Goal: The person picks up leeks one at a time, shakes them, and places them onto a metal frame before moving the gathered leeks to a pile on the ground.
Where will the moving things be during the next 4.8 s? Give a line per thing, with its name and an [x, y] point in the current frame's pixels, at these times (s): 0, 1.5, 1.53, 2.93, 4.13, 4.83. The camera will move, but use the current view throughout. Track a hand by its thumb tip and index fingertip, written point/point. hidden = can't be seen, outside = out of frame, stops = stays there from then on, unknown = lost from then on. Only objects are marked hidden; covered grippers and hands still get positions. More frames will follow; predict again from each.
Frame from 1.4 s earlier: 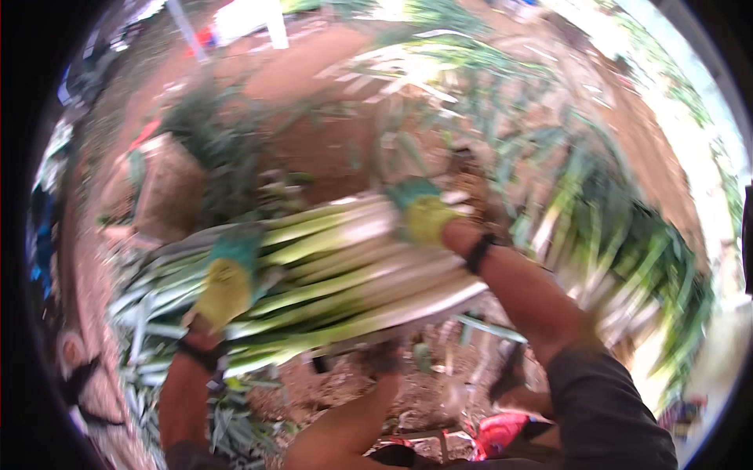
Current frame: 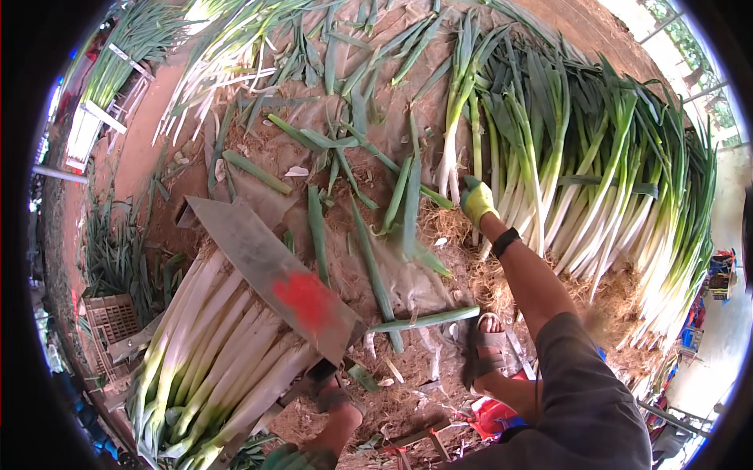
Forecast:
bunch of leeks with bushy roots: [456, 117] [464, 140] [461, 138] [438, 466] outside [431, 456]
left hand: outside/[336, 449] outside/[347, 463] outside/[348, 466] outside outside outside
right hand: [461, 186]/[459, 180] [457, 208]/[462, 208] [457, 205]/[460, 205] unknown

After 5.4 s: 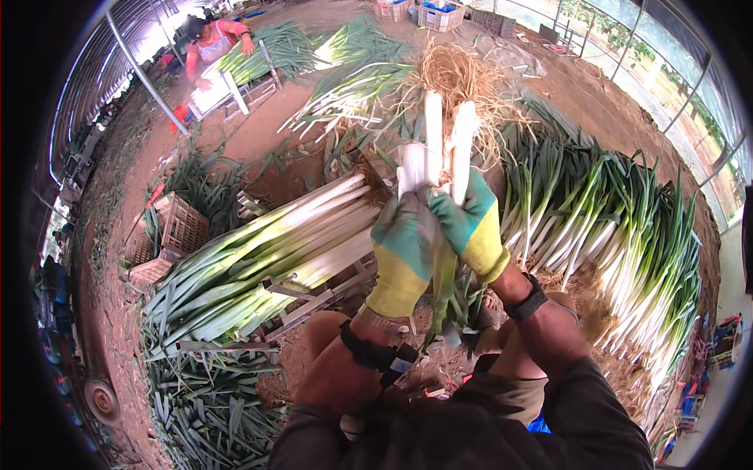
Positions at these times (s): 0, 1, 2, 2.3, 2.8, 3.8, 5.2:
bunch of leeks with bushy roots: [445, 229] [499, 218] [469, 248] [502, 224] [442, 254] [377, 262] [432, 271]
left hand: [408, 200]/[416, 191] [245, 315]/[251, 306] [429, 230]/[439, 197] [394, 346]/[403, 315] [449, 269]/[399, 227] [393, 267]/[360, 219] [445, 274]/[433, 234]
right hand: [431, 193]/[435, 175] [511, 160]/[508, 140] [450, 219]/[446, 192] [506, 173]/[507, 158] [443, 223]/[451, 180] [432, 242]/[420, 214] [449, 185]/[431, 178]

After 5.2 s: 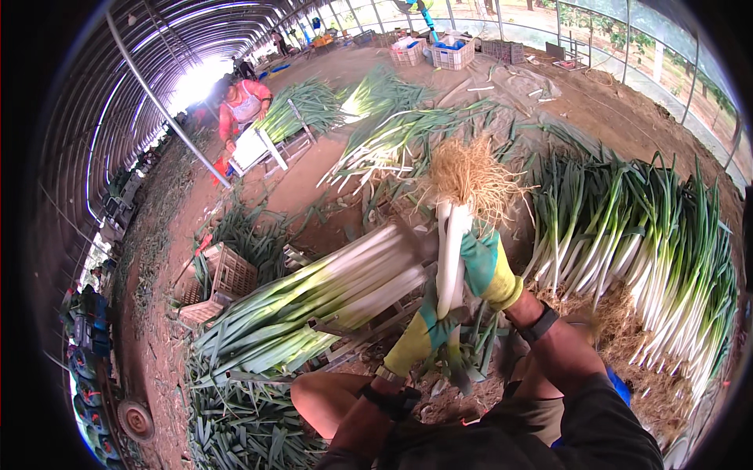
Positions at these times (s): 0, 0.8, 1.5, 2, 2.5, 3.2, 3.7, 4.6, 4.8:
bunch of leeks with bushy roots: [448, 305] [447, 308] [408, 321] [172, 369] hidden [322, 283] [334, 282] [324, 289] [324, 289]
left hand: [462, 307]/[451, 274] [469, 309]/[463, 295] [424, 316]/[409, 304] [98, 359]/[107, 356] unknown
right hand: [454, 231]/[439, 227] [434, 256]/[430, 245] [493, 267]/[481, 256] [490, 275]/[491, 249] [494, 283]/[493, 266] [480, 305]/[481, 285] [393, 275]/[388, 257] [359, 264]/[361, 245] [365, 262]/[366, 242]

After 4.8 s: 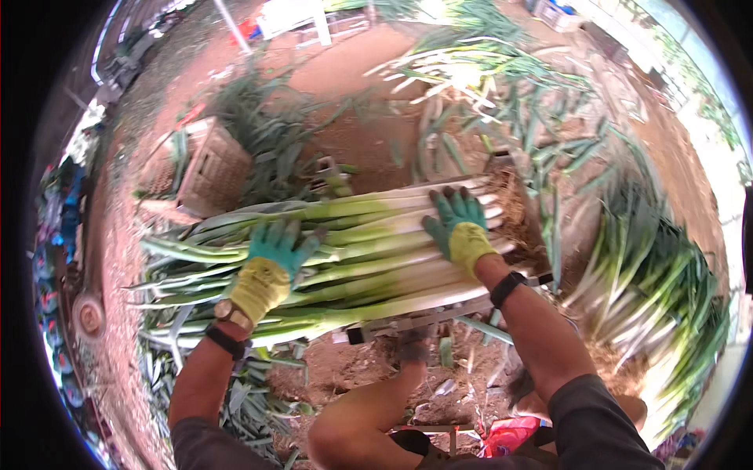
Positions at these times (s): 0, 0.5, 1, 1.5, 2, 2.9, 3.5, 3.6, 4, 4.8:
single long leek: hidden hidden hidden [617, 277] [617, 277] [619, 272] [669, 239] [686, 244] [713, 265] [313, 229]
left hand: [310, 272]/[318, 231] [282, 262]/[295, 219] [274, 263]/[279, 204] [538, 414]/[566, 378] [518, 392]/[541, 363] [510, 388]/[527, 363] [502, 384]/[515, 362] [502, 374]/[510, 351] [471, 327]/[470, 258] [181, 260]/[180, 225]
right hand: [426, 221]/[436, 190] [408, 222]/[423, 188] [610, 247]/[600, 234] [594, 329]/[587, 316] [589, 323]/[584, 314] [583, 306]/[598, 282] [688, 261]/[681, 247] [707, 272]/[697, 253] unknown

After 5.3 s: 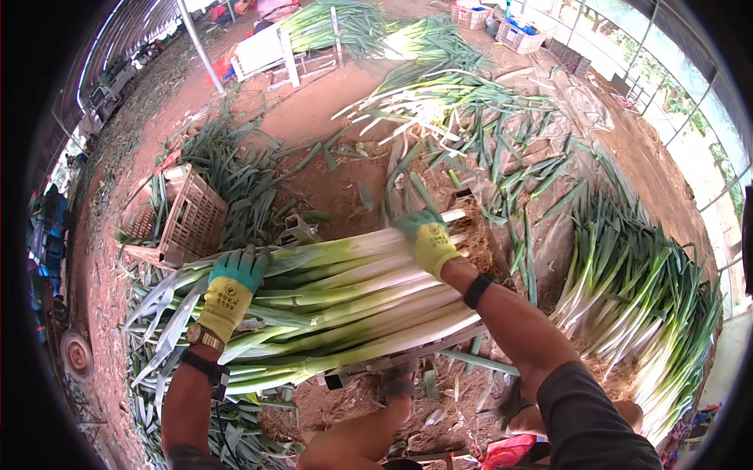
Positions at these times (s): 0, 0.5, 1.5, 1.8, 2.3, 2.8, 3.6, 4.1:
single long leek: [335, 248] [323, 251] [390, 246] hidden hidden hidden hidden hidden
left hand: [256, 274]/[263, 250] [255, 280]/[275, 255] [309, 302]/[313, 260] [510, 430]/[532, 402] [514, 408]/[519, 389] [501, 410]/[510, 388] [483, 413]/[498, 389] [474, 416]/[492, 392]
right hand: [412, 233]/[395, 224] [418, 233]/[401, 220] [630, 256]/[627, 248] [594, 353]/[593, 348] [613, 347]/[620, 341] [610, 354]/[626, 346] [610, 360]/[614, 338] [618, 350]/[616, 343]

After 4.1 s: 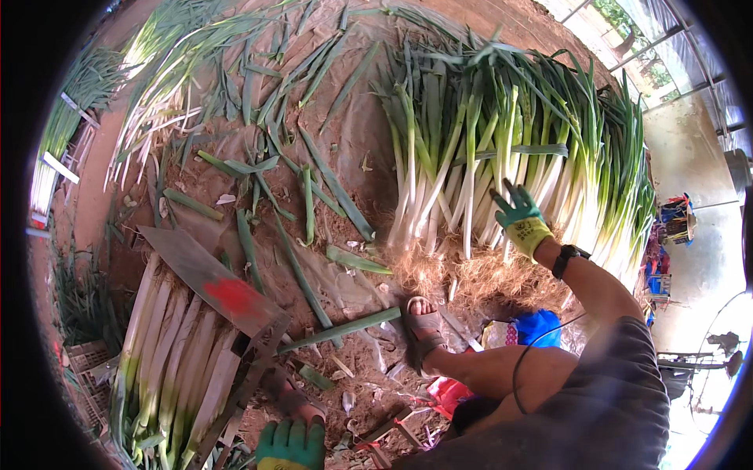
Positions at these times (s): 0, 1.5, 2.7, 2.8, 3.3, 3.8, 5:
bunch of leeks with short roots: [426, 182] [438, 161] [428, 170] [428, 161] [484, 121] outside [325, 449]
left hand: [315, 450]/[313, 420] [323, 462]/[317, 426] outside/[320, 432] outside/[320, 431] [317, 452]/[304, 435] outside [338, 439]/[331, 409]
right hand: [509, 222]/[502, 214] [443, 181]/[432, 168] [416, 218]/[415, 219] [415, 212]/[410, 214] [461, 34]/[443, 20] unknown

